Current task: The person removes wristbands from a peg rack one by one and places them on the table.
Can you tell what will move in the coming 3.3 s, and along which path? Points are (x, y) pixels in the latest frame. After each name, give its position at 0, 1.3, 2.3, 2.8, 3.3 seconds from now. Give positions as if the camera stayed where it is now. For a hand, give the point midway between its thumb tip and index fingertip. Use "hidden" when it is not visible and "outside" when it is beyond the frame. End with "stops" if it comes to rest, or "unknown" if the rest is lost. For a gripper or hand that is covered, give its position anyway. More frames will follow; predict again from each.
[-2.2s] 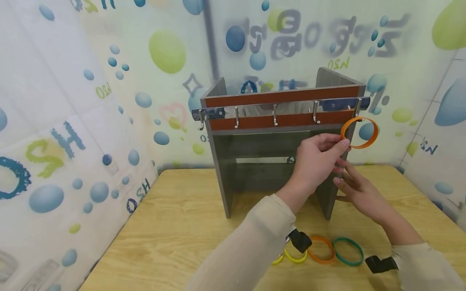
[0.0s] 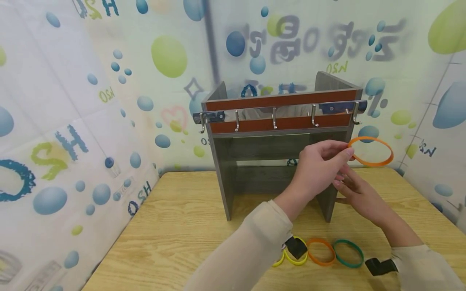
orange wristband: (371, 151) (286, 189) (249, 243) (248, 246) (248, 248)
left hand: (349, 150) (272, 185) (239, 231) (237, 238) (237, 241)

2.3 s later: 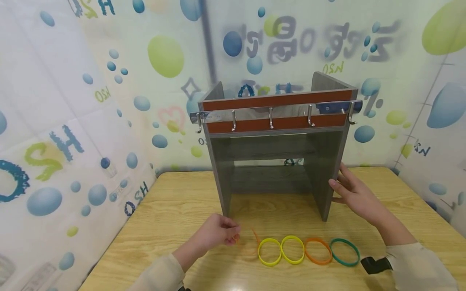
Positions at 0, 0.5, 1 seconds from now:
left hand: (236, 231) (234, 238) (234, 240)

